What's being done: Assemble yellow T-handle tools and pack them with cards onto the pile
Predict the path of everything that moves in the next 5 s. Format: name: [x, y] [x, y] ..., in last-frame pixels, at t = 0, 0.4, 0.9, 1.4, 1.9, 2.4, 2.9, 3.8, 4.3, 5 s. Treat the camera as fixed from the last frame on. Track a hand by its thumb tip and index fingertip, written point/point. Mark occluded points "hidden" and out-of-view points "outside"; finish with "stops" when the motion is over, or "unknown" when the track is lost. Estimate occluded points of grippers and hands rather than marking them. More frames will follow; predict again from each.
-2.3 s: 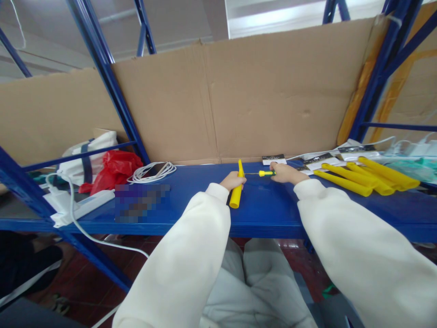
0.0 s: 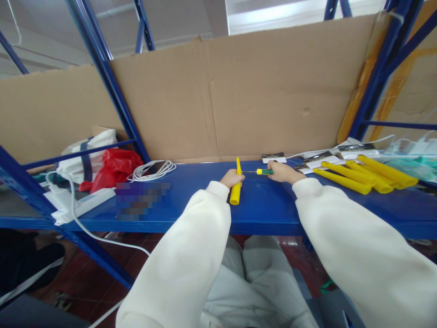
left hand: [242, 181]/[243, 178] [242, 181]/[243, 179] [242, 180]/[243, 178] [241, 180]/[243, 178] [240, 176]/[240, 172] [239, 177]/[240, 173] [241, 178]/[242, 173] [240, 179]/[241, 175] [249, 180]/[249, 172] [249, 180]/[250, 172]
right hand: [270, 175]/[267, 169] [271, 174]/[268, 168] [271, 174]/[267, 169] [274, 175]/[268, 173] [271, 177]/[265, 176] [271, 177]/[265, 178] [272, 177]/[265, 177] [279, 177]/[272, 179] [250, 178]/[248, 178] [250, 176]/[250, 180]

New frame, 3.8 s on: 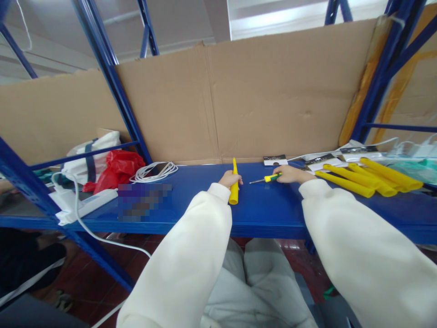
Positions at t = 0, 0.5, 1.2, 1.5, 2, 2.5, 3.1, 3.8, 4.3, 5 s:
yellow T-handle tool: [235, 183] [241, 183] [241, 184] [241, 184] [240, 181] [262, 172] [256, 170] [235, 179] stops
left hand: [241, 181]/[243, 177] [251, 182]/[251, 174] [251, 182]/[252, 174] [251, 182]/[252, 174] [253, 178]/[253, 172] [269, 168]/[272, 165] [263, 162]/[265, 159] [240, 171]/[242, 167] [241, 171]/[242, 167] [243, 173]/[244, 171]
right hand: [280, 180]/[274, 181] [252, 180]/[250, 180] [252, 178]/[252, 182] [253, 180]/[253, 181] [269, 164]/[270, 166] [287, 168]/[286, 170] [288, 167]/[286, 169] [289, 166]/[282, 167] [285, 173]/[275, 173] [281, 173]/[272, 165]

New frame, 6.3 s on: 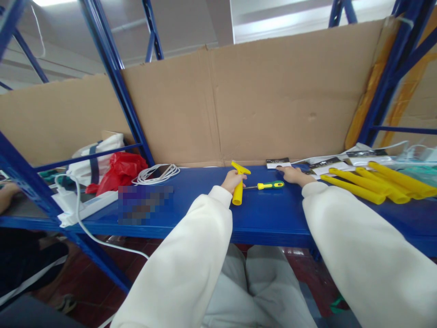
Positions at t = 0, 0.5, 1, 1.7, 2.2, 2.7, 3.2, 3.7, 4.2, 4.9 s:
yellow and green screwdriver: [264, 186] [264, 186] [264, 186] [264, 169] stops
left hand: [247, 178]/[248, 175] [246, 178]/[248, 175] [242, 180]/[239, 172] [243, 180]/[238, 169] [245, 181]/[241, 170] stops
right hand: [284, 174]/[275, 168] [289, 175]/[283, 170] [273, 174]/[273, 175] [269, 173]/[267, 167] [269, 174]/[267, 168] [272, 172]/[270, 166] stops

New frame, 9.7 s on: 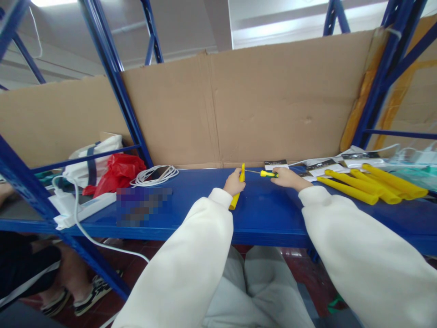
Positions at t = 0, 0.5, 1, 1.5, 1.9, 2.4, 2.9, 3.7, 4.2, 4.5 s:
yellow and green screwdriver: [265, 174] [265, 174] [265, 175] [265, 181] [260, 188] stops
left hand: [242, 184]/[244, 172] [242, 184]/[244, 172] [242, 184]/[244, 172] [242, 184]/[243, 171] [249, 184]/[251, 170] [253, 188]/[258, 173] [252, 187]/[255, 173] [252, 188]/[255, 173] [252, 187]/[255, 173] [253, 182]/[255, 169]
right hand: [272, 179]/[270, 176] [272, 179]/[270, 178] [272, 180]/[269, 177] [276, 184]/[272, 182] [266, 184]/[262, 183] [258, 174]/[259, 176] [267, 170]/[266, 173] [285, 174]/[283, 175] [283, 172]/[283, 174] [288, 171]/[287, 172]

